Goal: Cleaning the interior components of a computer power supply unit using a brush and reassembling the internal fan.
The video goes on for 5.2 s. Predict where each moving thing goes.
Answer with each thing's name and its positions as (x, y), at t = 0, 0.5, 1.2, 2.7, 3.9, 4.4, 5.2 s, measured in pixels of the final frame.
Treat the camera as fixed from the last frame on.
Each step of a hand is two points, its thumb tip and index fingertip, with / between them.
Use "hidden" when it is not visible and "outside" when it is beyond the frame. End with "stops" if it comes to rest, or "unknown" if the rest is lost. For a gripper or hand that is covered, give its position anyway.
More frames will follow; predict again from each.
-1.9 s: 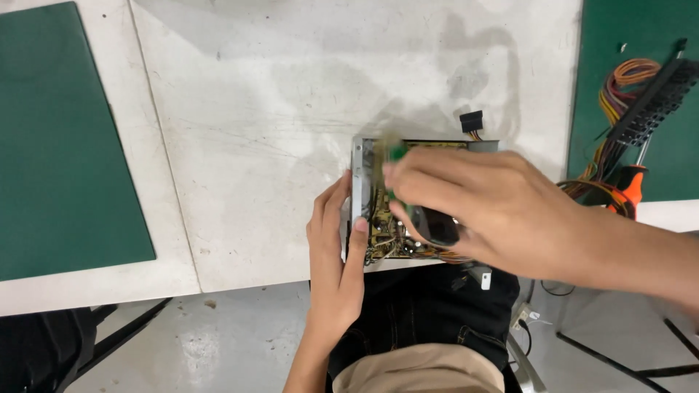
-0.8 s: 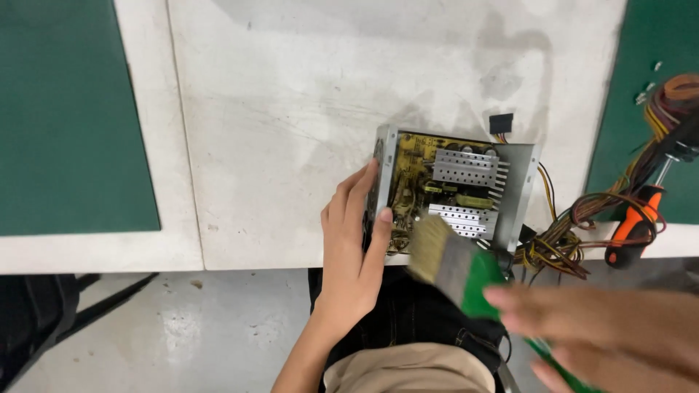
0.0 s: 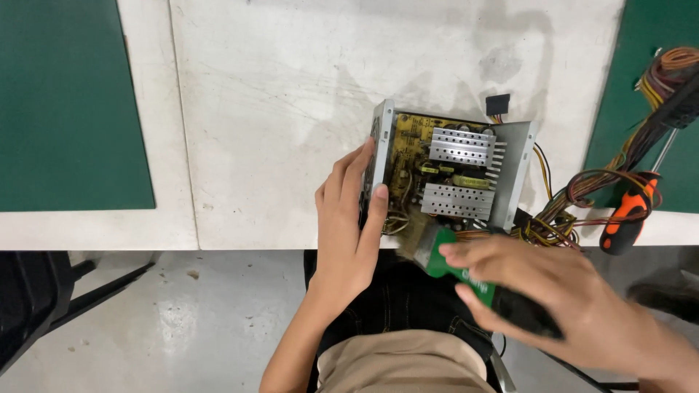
green-handled paintbrush: (448, 257) (460, 299) (463, 307) (497, 184) (460, 90) (426, 170) (438, 158)
open power supply unit with cables: (448, 179) (451, 177) (450, 180) (451, 173) (448, 167) (455, 163) (456, 180)
right hand: (474, 318)/(467, 288) outside/(466, 321) (460, 352)/(467, 329) (481, 236)/(519, 211) (459, 115)/(479, 76) (485, 184)/(444, 193) (489, 195)/(455, 206)

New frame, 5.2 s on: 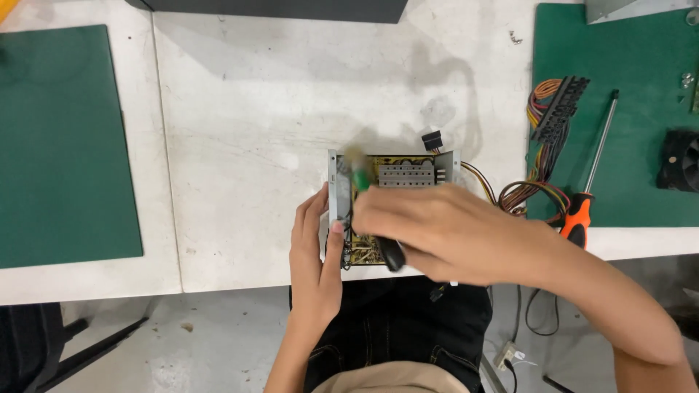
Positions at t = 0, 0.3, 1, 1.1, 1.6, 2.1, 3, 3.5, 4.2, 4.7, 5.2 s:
green-handled paintbrush: (365, 194) (370, 201) (363, 238) (371, 194) (416, 292) (416, 295) (463, 279) (411, 322) (424, 333) (440, 327) (510, 315)
open power supply unit with cables: (394, 212) (394, 215) (392, 215) (392, 214) (385, 215) (386, 212) (391, 216) (396, 218) (405, 233) (401, 224) (408, 237)
left hand: (336, 225)/(328, 185) (335, 225)/(328, 185) (335, 227)/(329, 186) (334, 227)/(327, 186) (329, 225)/(326, 187) (331, 225)/(327, 187) (335, 227)/(328, 188) (336, 229)/(329, 188) (315, 235)/(350, 180) (324, 216)/(335, 210) (373, 273)/(349, 275)
right hand: (413, 222)/(378, 232) (381, 233)/(373, 223) (363, 250)/(362, 247) (400, 215)/(372, 232) (463, 376)/(434, 318) (435, 345)/(438, 320) (487, 303)/(499, 276) (410, 360)/(426, 346) outside outside (521, 379)/(557, 362)

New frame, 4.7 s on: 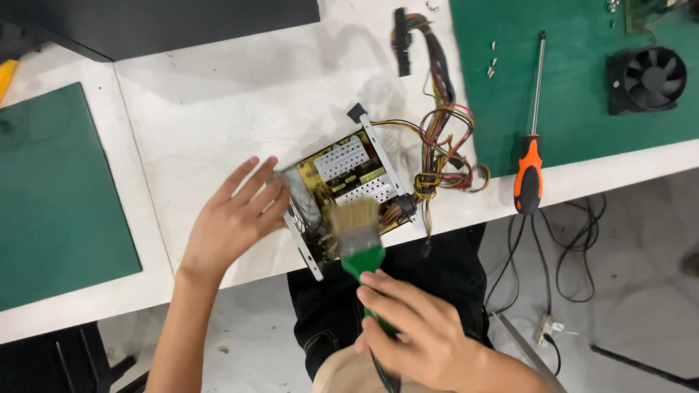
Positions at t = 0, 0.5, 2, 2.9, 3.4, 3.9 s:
green-handled paintbrush: (366, 271) (430, 250) (549, 213) (579, 132) (579, 122) (579, 122)
open power supply unit with cables: (345, 196) (354, 207) (367, 209) (356, 177) (358, 171) (358, 171)
black cooling fan: (645, 80) (645, 80) (645, 80) (645, 80) (642, 80) (620, 172)
left hand: (282, 204)/(284, 195) (332, 247)/(312, 253) (356, 268)/(351, 256) (354, 235)/(346, 228) (364, 228)/(346, 213) (333, 259)/(286, 227)
right hand: (366, 354)/(377, 334) (441, 303)/(466, 279) (583, 264)/(599, 251) (552, 196)/(570, 164) (618, 76)/outside outside/(628, 84)

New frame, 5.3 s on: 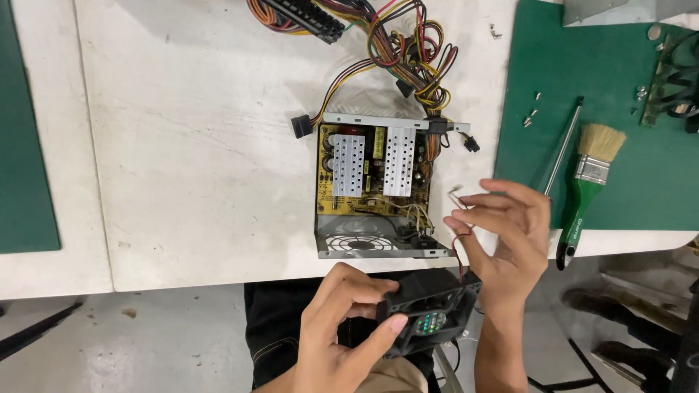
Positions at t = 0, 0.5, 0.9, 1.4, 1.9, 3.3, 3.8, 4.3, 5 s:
black cooling fan: (429, 312) (462, 298) (473, 286) (472, 278) (474, 279) (477, 308) (348, 288) (365, 252) (356, 239)
left hand: (400, 315)/(388, 306) (460, 325)/(441, 304) (470, 297)/(461, 303) (470, 286)/(460, 292) (485, 296)/(477, 296) (472, 319)/(459, 321) (364, 291)/(356, 273) (353, 231)/(368, 212) (353, 255)/(370, 219)
right hand: (454, 218)/(457, 215) (471, 183)/(479, 178) (454, 174)/(445, 176) (455, 180)/(456, 175) (476, 203)/(489, 198) (469, 205)/(443, 206) (467, 238)/(453, 228) (433, 167)/(430, 164) (428, 169)/(432, 170)

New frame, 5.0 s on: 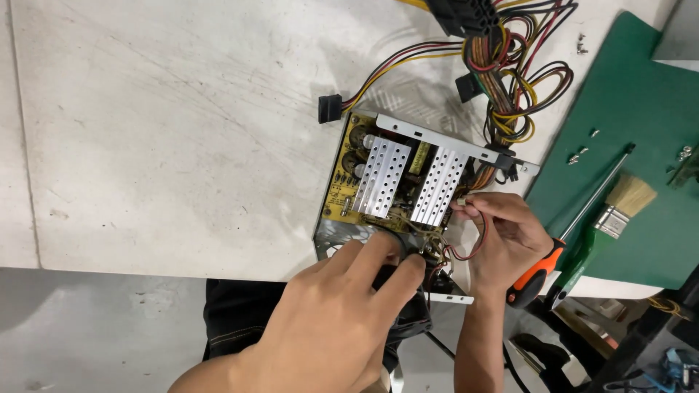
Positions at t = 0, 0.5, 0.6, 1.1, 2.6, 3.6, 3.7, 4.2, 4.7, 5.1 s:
black cooling fan: (393, 295) (395, 291) (397, 295) (400, 294) (403, 298) (402, 298) (401, 298) (405, 299) stops
left hand: (379, 302)/(411, 268) (381, 306)/(413, 267) (383, 313)/(417, 268) (409, 309)/(424, 268) (394, 296)/(424, 264) (402, 293)/(421, 265) (402, 290)/(423, 266) (390, 298)/(422, 264) (387, 298)/(424, 263) (388, 306)/(426, 262)
right hand: (472, 200)/(479, 203) (463, 199)/(480, 197) (459, 196)/(476, 199) (462, 200)/(475, 206) (464, 196)/(466, 212) (458, 210)/(460, 211) (459, 215)/(460, 212) (472, 203)/(463, 198) (479, 208)/(492, 213) (474, 212)/(501, 240)

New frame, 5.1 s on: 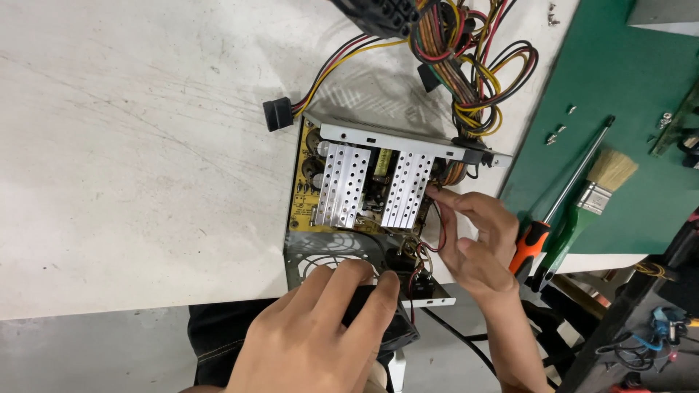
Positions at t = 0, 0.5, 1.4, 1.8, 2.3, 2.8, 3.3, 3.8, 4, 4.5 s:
black cooling fan: (374, 319) (371, 320) (383, 328) (384, 323) (389, 318) (384, 320) (385, 319) (386, 322) (388, 344) (422, 316)
left hand: (353, 327)/(391, 276) (360, 315)/(391, 278) (385, 303)/(390, 272) (385, 288)/(386, 259) (389, 283)/(391, 254) (384, 284)/(387, 256) (386, 281)/(389, 253) (392, 291)/(391, 262) (395, 301)/(403, 273) (449, 362)/(465, 305)
right hand: (445, 207)/(470, 242) (439, 213)/(454, 208) (445, 200)/(471, 237) (441, 203)/(452, 209) (443, 200)/(444, 216) (450, 193)/(531, 245) (435, 205)/(450, 231) (464, 224)/(446, 246) (456, 216)/(451, 218) (468, 300)/(503, 254)

